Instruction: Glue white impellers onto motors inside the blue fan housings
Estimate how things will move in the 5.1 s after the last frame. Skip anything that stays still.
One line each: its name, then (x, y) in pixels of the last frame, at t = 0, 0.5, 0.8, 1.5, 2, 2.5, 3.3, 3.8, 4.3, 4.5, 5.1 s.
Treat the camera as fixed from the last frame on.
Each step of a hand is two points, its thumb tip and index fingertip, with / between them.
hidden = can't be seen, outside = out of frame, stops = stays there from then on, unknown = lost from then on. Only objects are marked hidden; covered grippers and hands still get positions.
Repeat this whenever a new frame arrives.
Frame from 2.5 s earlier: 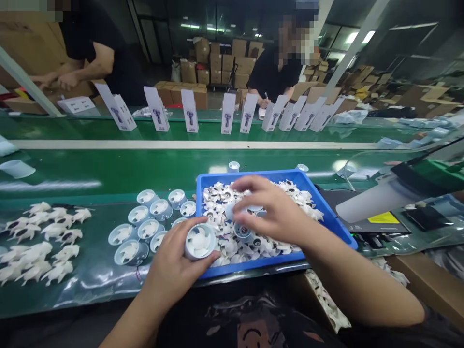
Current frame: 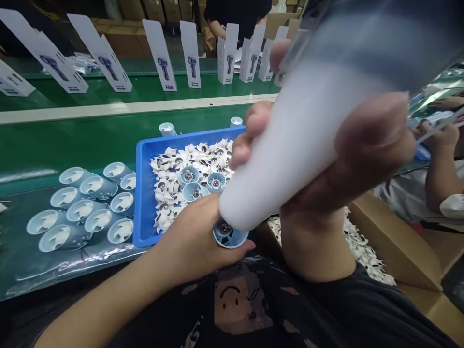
white glue dispenser with green cap: hidden (330, 102) (386, 139) (342, 133) (342, 133) (342, 133) (342, 133) (370, 149) (348, 101) (346, 123) (375, 122)
blue fan housing: (230, 232) (233, 235) (170, 224) (109, 252) (164, 237) (152, 240) (141, 173) (135, 135) stops
blue fan housing: (189, 176) (189, 176) (189, 176) (189, 176) (189, 176) (189, 176) (189, 176) (201, 198) (220, 235) (226, 239) (212, 225)
white impeller: hidden hidden hidden hidden (191, 212) (167, 237) hidden hidden hidden hidden hidden
left hand: (246, 239)/(243, 215) (250, 244)/(245, 217) (181, 232)/(175, 199) (110, 254)/(123, 216) (185, 254)/(182, 215) (181, 241)/(175, 217) (153, 144)/(157, 127) unknown

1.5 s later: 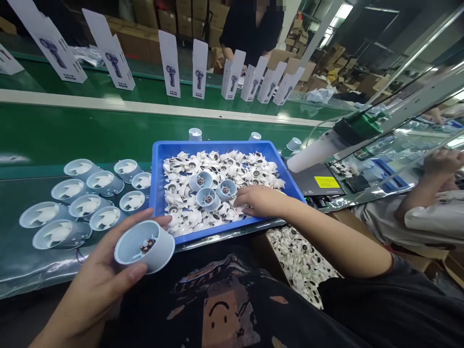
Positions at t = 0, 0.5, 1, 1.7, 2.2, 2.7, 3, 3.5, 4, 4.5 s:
white glue dispenser with green cap: (335, 141) (335, 141) (335, 141) (335, 141) (380, 174) (383, 141) (394, 158) (401, 158) (355, 166) (355, 166)
blue fan housing: (145, 246) (190, 238) (188, 237) (181, 167) (178, 137) stops
blue fan housing: (202, 181) (202, 181) (202, 181) (202, 181) (217, 203) (243, 240) (251, 244) (231, 230) (181, 215) (177, 211)
white impeller: hidden (222, 214) (195, 237) hidden hidden hidden hidden hidden hidden hidden
left hand: (152, 248)/(150, 213) (210, 256)/(205, 217) (207, 243)/(204, 218) (175, 146)/(180, 130) unknown
right hand: (246, 209)/(237, 209) (226, 214)/(212, 213) (193, 243)/(189, 234) (347, 199)/(384, 181) (386, 184)/(352, 164) unknown

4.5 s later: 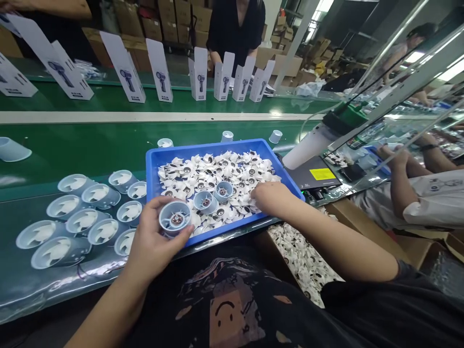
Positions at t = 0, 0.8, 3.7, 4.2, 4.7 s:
white glue dispenser with green cap: (324, 136) (324, 136) hidden (307, 142) (307, 142)
blue fan housing: (175, 217) (194, 239) (127, 156) stops
blue fan housing: hidden hidden (236, 221) (128, 243) (77, 283)
white impeller: hidden (193, 239) (124, 152) stops
left hand: (192, 224)/(173, 199) (203, 235)/(198, 219) (243, 242)/(240, 199) (130, 253)/(136, 216) (89, 289)/(96, 254)
right hand: (253, 203)/(256, 200) (193, 245)/(188, 236) unknown

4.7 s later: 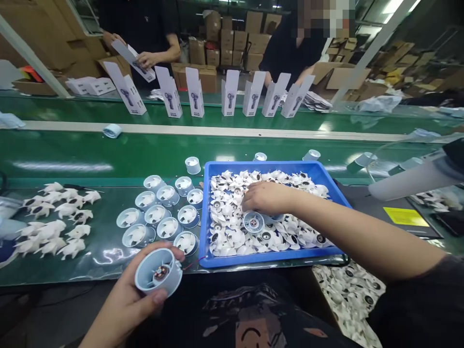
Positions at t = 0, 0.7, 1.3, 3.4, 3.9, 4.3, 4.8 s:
white glue dispenser with green cap: (428, 174) (428, 174) (428, 174) outside outside outside (439, 172)
blue fan housing: (159, 272) (185, 269) (202, 253) hidden hidden hidden hidden
blue fan housing: (253, 222) (253, 222) hidden (333, 278) (317, 279) (240, 236) (240, 245)
white impeller: hidden (239, 198) (202, 256) hidden hidden hidden hidden
left hand: (169, 282)/(169, 248) (200, 286)/(191, 244) (218, 261)/(212, 235) (360, 308)/(334, 266) (320, 304)/(312, 243) (246, 246)/(237, 222) (251, 256)/(246, 228)

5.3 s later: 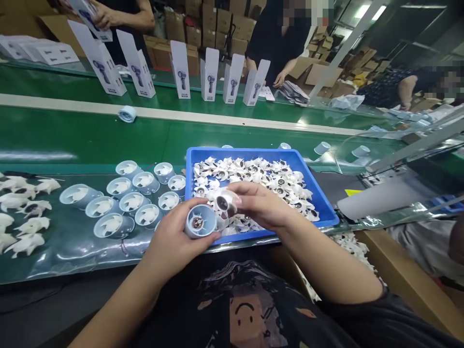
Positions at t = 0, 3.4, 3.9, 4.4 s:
white glue dispenser with green cap: (402, 195) hidden hidden (417, 195)
blue fan housing: (201, 221) (217, 146) stops
blue fan housing: hidden (294, 251) (282, 241) (214, 207)
left hand: (216, 230)/(205, 204) (313, 271)/(311, 240) (288, 254)/(289, 215) (233, 211)/(224, 196)

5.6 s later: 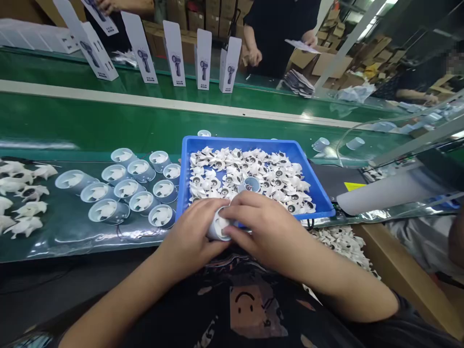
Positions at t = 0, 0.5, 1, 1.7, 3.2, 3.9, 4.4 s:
white glue dispenser with green cap: (406, 186) (406, 186) (406, 186) (439, 165) (400, 173) stops
blue fan housing: (220, 223) (169, 146) (181, 133) stops
blue fan housing: (251, 185) (251, 185) (251, 185) (255, 227) (216, 196) (216, 202) (211, 216)
white impeller: (223, 223) (169, 143) (181, 129) stops
white impeller: hidden hidden hidden hidden hidden (256, 197) (212, 216)
left hand: (226, 229)/(229, 206) (184, 156)/(170, 137) (240, 160)/(243, 143) (256, 243)/(269, 209) (235, 203)/(222, 184) (230, 213)/(218, 181) (214, 218)/(219, 200)
right hand: (228, 225)/(221, 220) (286, 231)/(271, 237) unknown

